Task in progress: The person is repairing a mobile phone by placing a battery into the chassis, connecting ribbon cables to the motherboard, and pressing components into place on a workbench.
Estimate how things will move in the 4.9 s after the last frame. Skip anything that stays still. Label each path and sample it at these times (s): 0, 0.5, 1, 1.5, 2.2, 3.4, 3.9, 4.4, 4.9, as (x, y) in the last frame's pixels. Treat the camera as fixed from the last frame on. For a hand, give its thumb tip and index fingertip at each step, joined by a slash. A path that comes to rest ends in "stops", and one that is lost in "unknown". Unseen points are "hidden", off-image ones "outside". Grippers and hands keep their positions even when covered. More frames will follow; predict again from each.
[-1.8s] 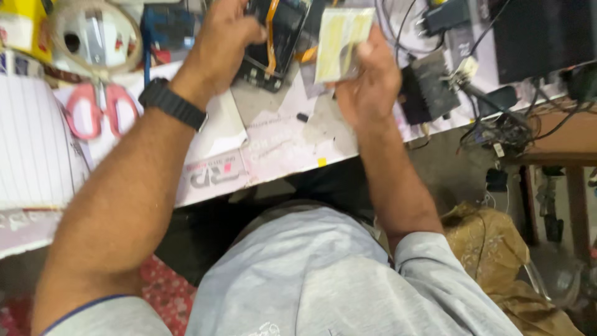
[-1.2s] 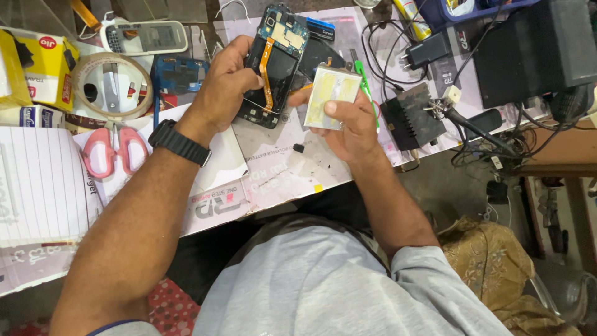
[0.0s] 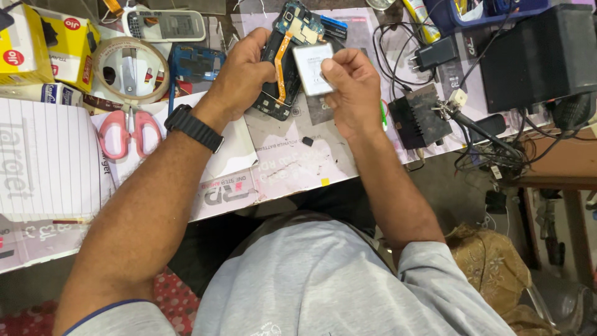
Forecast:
white phone battery: (315, 69) (319, 69) (310, 69) (295, 70) (287, 69) (292, 78) stops
left hand: (275, 74)/(287, 51) (271, 74)/(286, 47) (287, 70)/(285, 48) (286, 75)/(285, 50) (287, 76)/(285, 51) (295, 85)/(295, 57) (293, 86)/(294, 57) (291, 88)/(293, 60) (293, 84)/(290, 65)
right hand: (329, 60)/(335, 59) (336, 72)/(335, 68) (321, 80)/(338, 56) (305, 76)/(312, 69) (298, 77)/(310, 65) (320, 52)/(320, 38) (316, 54)/(320, 25) (315, 56)/(316, 27) (312, 58)/(315, 30)

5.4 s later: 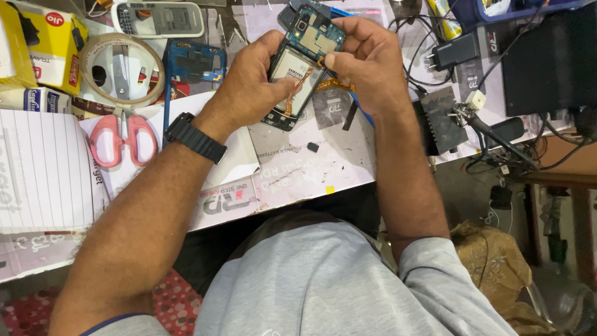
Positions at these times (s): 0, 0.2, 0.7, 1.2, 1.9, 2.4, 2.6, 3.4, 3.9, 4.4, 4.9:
opened smartphone chassis: (299, 66) (299, 67) (299, 70) (297, 70) (291, 78) (295, 74) (296, 68) (294, 69) stops
left hand: (298, 83)/(299, 56) (299, 86)/(299, 55) (298, 85)/(300, 57) (299, 83)/(299, 59) (287, 80)/(287, 58) (284, 51)/(296, 45) (295, 91)/(297, 54) (280, 78)/(294, 58) (282, 83)/(294, 58) (280, 81)/(295, 57) (281, 82)/(290, 62)
right hand: (328, 59)/(325, 27) (327, 57)/(326, 28) (322, 56)/(322, 30) (325, 54)/(329, 22) outside/(455, 311) (344, 40)/(352, 30) (334, 40)/outside (315, 62)/(331, 38) (300, 69)/(304, 50) (314, 54)/(333, 21) (302, 53)/(322, 22)

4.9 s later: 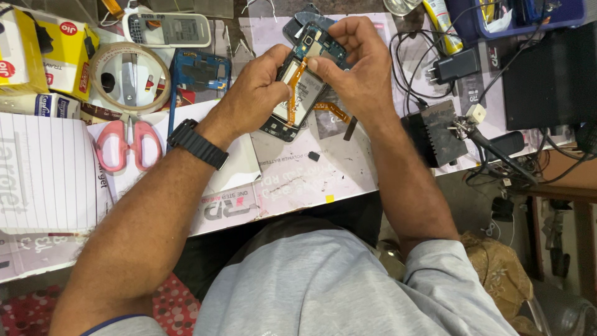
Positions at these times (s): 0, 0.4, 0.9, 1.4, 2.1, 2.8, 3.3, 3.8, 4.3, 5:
left hand: (288, 90)/(297, 71) (299, 86)/(299, 71) (298, 87)/(298, 73) (298, 85)/(298, 75) (300, 85)/(298, 72) (301, 80)/(298, 74) (301, 78)/(298, 74) (296, 86)/(299, 75) (301, 80)/(296, 77) (300, 81)/(295, 78)
right hand: (310, 62)/(330, 34) (310, 63)/(328, 34) (309, 59)/(328, 34) (310, 61)/(328, 36) (311, 62)/(326, 34) (309, 63)/(326, 33) (314, 62)/(326, 30) (322, 68)/(325, 31) (313, 71)/(324, 32) (307, 68)/(323, 33)

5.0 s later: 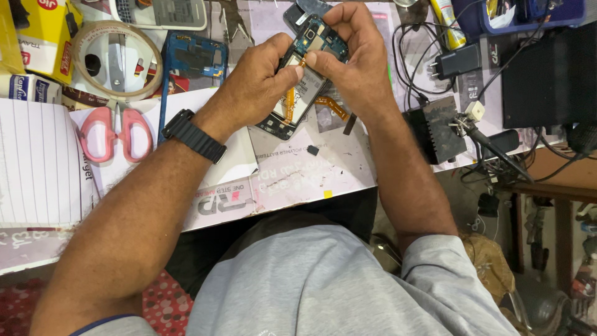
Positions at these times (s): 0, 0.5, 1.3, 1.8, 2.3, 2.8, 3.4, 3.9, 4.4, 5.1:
opened smartphone chassis: (300, 77) (300, 79) (300, 83) (300, 84) (300, 85) (299, 86) (298, 88) stops
white phone battery: (297, 91) (295, 94) (294, 101) (293, 101) (293, 102) (293, 103) (293, 105) stops
left hand: (300, 70)/(295, 67) (301, 71)/(298, 65) (296, 65)/(299, 55) (295, 63)/(295, 60) (294, 64)/(293, 63) (295, 64)/(295, 64) (296, 64)/(296, 65) (296, 66)/(296, 65) (295, 66)/(294, 66) (298, 67)/(288, 73)
right hand: (307, 57)/(325, 20) (308, 56)/(326, 21) (319, 65)/(329, 25) (310, 63)/(325, 26) (307, 67)/(323, 26) (308, 66)/(322, 32) (307, 67)/(320, 31) (305, 69)/(318, 31) (308, 71)/(320, 33) (309, 71)/(321, 35)

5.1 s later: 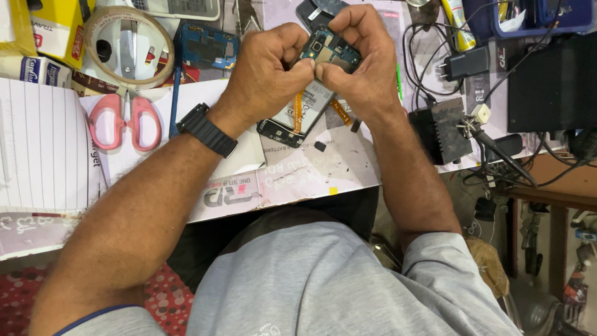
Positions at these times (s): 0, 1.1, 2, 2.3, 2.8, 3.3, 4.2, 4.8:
left hand: (309, 61)/(299, 67) (303, 67)/(305, 66) (309, 69)/(306, 67) (307, 71)/(305, 66) (309, 70)/(307, 67) (301, 73)/(304, 65) (309, 82)/(311, 66) (305, 77)/(309, 69)
right hand: (321, 66)/(335, 30) (323, 67)/(339, 30) (318, 63)/(336, 28) (315, 65)/(335, 27) (316, 66)/(335, 34) (322, 72)/(333, 32) (323, 76)/(333, 36) (319, 79)/(332, 39)

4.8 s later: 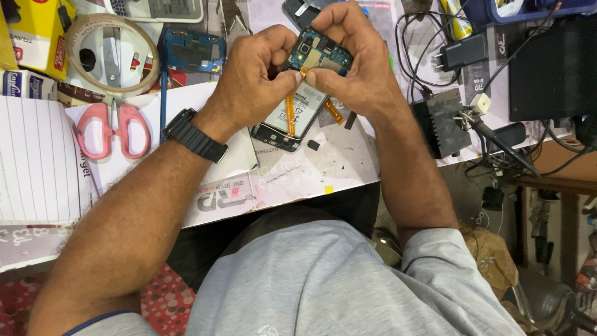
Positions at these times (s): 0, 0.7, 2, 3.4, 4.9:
left hand: (296, 72)/(299, 64) (296, 74)/(297, 67) (299, 73)/(293, 71) (300, 69)/(287, 74) (301, 83)/(296, 78)

